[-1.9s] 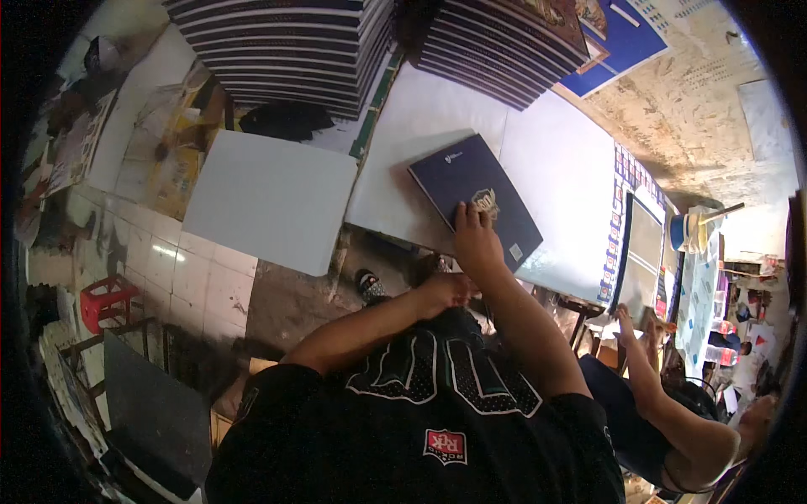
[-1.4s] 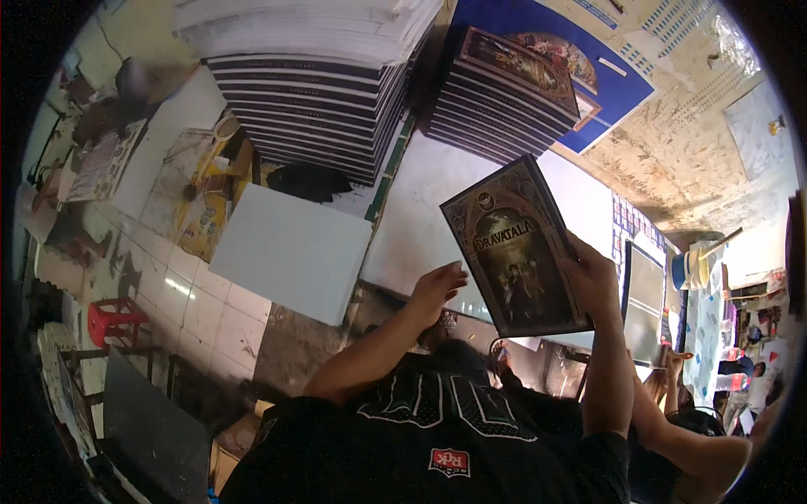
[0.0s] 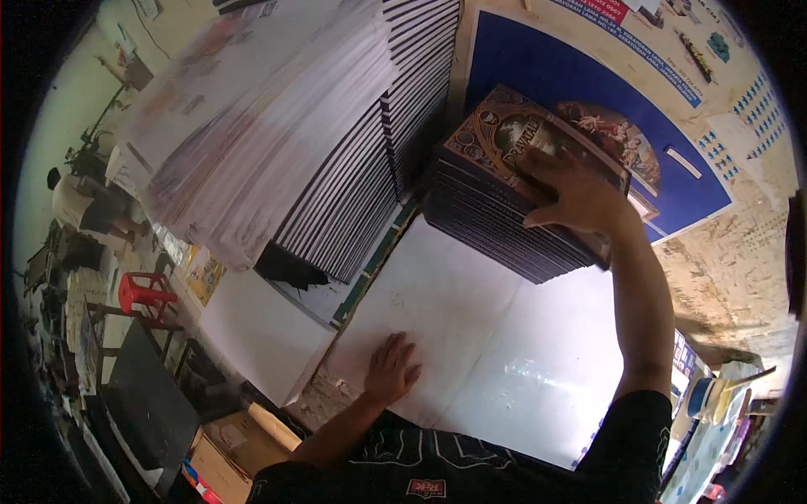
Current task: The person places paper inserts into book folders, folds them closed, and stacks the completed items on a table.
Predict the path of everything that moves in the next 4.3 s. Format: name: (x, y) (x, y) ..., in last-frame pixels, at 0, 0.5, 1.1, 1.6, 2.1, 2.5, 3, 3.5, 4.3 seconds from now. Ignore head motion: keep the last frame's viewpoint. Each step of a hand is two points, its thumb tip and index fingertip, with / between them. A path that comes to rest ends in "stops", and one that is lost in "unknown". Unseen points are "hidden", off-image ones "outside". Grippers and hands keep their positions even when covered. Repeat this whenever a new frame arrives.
navy illustrated hardcover book: (536, 161) (548, 160) (553, 172) stops
navy book cover with gray board lining: (645, 431) (645, 431) (645, 431) (645, 431) (645, 431) (645, 431) (645, 431) (645, 431) (537, 413)
left hand: (418, 364)/(411, 342) (415, 362)/(409, 342) (397, 398)/(403, 380) (322, 419)/(329, 412) (299, 394)/(300, 379) (305, 384)/(310, 370) (309, 387)/(314, 373) (322, 405)/(328, 384) (514, 371)/(503, 378)
right hand: (537, 218)/(529, 156) (527, 222)/(510, 153) (447, 386)/(471, 374) (474, 379)/(491, 370) (474, 378)/(491, 369) (476, 377)/(492, 369) (472, 378)/(490, 371) (446, 389)/(462, 379) (603, 394)/(602, 396)

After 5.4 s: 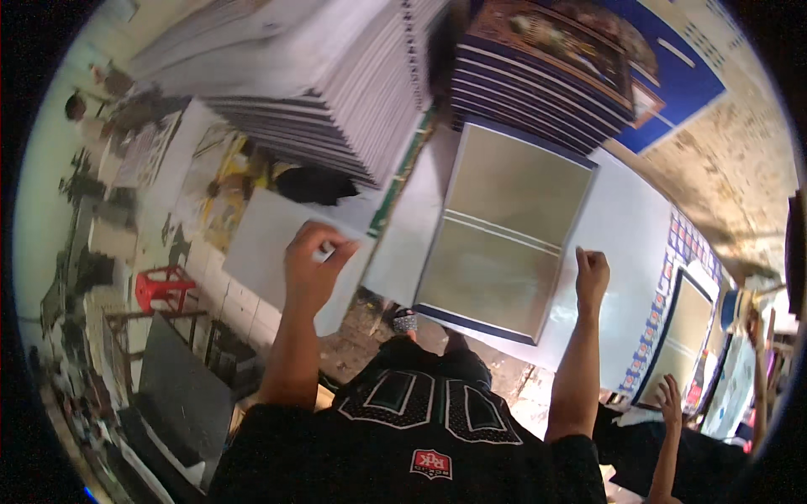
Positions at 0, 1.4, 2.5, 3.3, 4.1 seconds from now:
white paper insert block: (288, 258) (452, 311) (481, 301) (480, 305) (478, 307)
left hand: (349, 242)/(338, 243) (371, 272)/(373, 250) (423, 263)/(414, 255) stops
right hand: (581, 245)/(582, 252) (538, 328)/(553, 316) (550, 306)/(554, 302) (549, 311)/(550, 308) (551, 313)/(552, 311)

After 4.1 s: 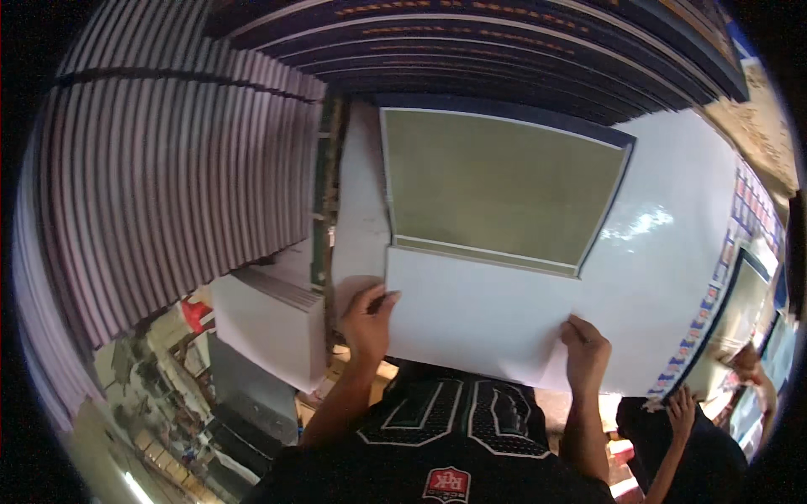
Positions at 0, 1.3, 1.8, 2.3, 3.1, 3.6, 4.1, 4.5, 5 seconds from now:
white paper insert block: (477, 320) (474, 306) (475, 295) (475, 288) (494, 290) (482, 294) (470, 290) stops
left hand: (392, 292)/(381, 284) (381, 276)/(361, 253) (377, 258)/(359, 234) (382, 251)/(364, 225) (415, 258)/(396, 233) (406, 264)/(385, 236) (372, 261)/(359, 239) (371, 260)/(358, 239) (379, 255)/(368, 233)
right hand: (568, 325)/(571, 317) (565, 312)/(575, 304) (563, 300)/(570, 291) (573, 284)/(575, 276) (590, 287)/(599, 279) (582, 290)/(590, 286) (559, 302)/(567, 295) (562, 300)/(568, 293) (571, 287)/(573, 283)

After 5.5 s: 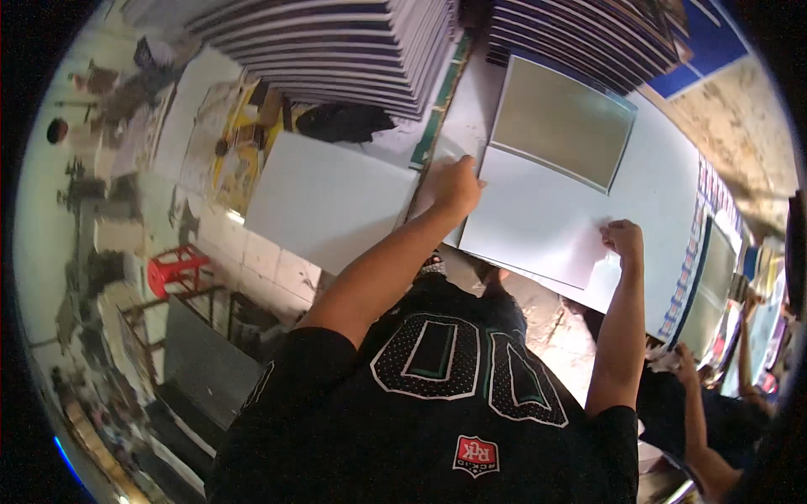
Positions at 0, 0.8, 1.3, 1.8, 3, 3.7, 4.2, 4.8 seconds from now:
navy book cover with gray board lining: (552, 154) (552, 154) (552, 154) (552, 154) (591, 186) (596, 187) (587, 192) (590, 193)
white paper insert block: (535, 218) (538, 222) (534, 227) (534, 234) (530, 222) (518, 220) (518, 227) (525, 224)
left hand: (483, 181)/(470, 160) (477, 176)/(475, 155) (528, 225)/(522, 192) (528, 235)/(522, 200) (488, 260)/(501, 235) (474, 253)/(485, 237) (464, 250)/(481, 240) (474, 247)/(488, 233)
right hand: (604, 225)/(606, 224) (604, 230)/(621, 221) (545, 222)/(553, 198) (537, 236)/(547, 210) (635, 217)/(637, 212) (682, 171)/(637, 170) (637, 153)/(598, 166) (632, 174)/(592, 173)

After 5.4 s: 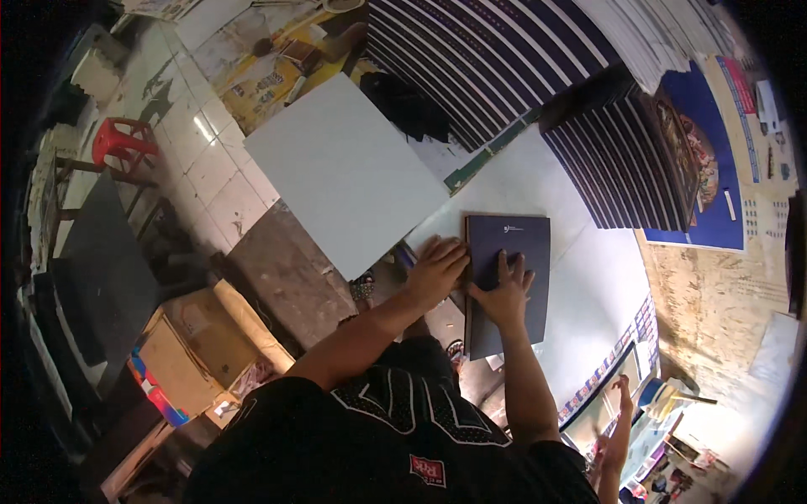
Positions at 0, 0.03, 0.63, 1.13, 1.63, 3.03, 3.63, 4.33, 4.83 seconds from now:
navy book cover with gray board lining: (507, 282) (507, 282) (506, 282) (503, 281) (555, 271) (730, 213) (680, 148) stops
black cloth: (406, 107) (406, 107) (406, 107) (406, 107) (406, 107) (406, 107) (406, 107) (404, 111) (555, 239)
left hand: (458, 275)/(467, 255) (458, 275)/(467, 255) (462, 282)/(471, 242) (477, 341)/(456, 331) (513, 354)/(519, 339) (485, 255)/(485, 228) (475, 260)/(480, 231) (411, 106)/(390, 73) (553, 233)/(552, 227)
right hand: (466, 284)/(502, 249) (466, 283)/(503, 249) (478, 282)/(501, 252) (478, 277)/(506, 250) (553, 299)/(570, 272) (733, 270)/(739, 259) (682, 145)/(675, 139) (589, 239)/(575, 231) (534, 262)/(589, 235)

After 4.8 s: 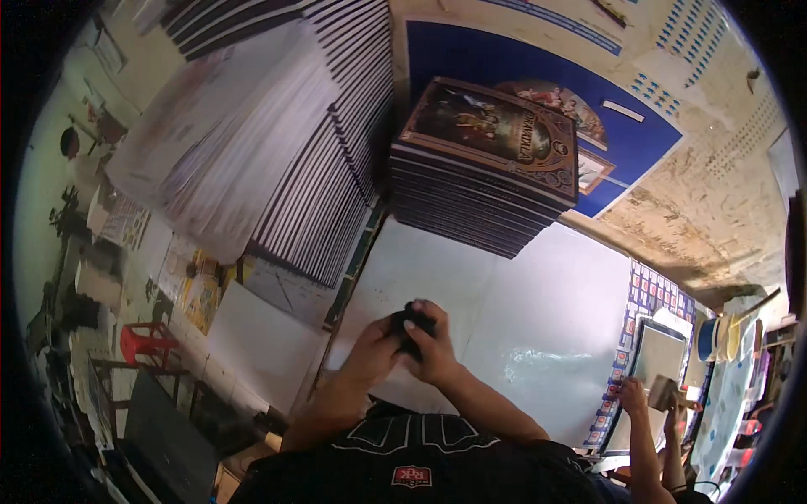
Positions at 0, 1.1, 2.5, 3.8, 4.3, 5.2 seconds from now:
black cloth: (410, 328) hidden (545, 275) (421, 384) (270, 279) (281, 291)
navy book cover with gray board lining: (649, 384) (649, 384) (649, 384) (649, 384) (649, 384) (508, 357)
left hand: (403, 324)/(412, 314) (453, 136)/(465, 123) (487, 286)/(498, 231) (421, 395)/(441, 365) (273, 276)/(243, 244) (466, 318)/(465, 318)
right hand: (390, 360)/(408, 319) (370, 162)/(368, 156) (557, 268)/(555, 263) (429, 379)/(420, 358) (544, 383)/(537, 382) (574, 343)/(578, 340)

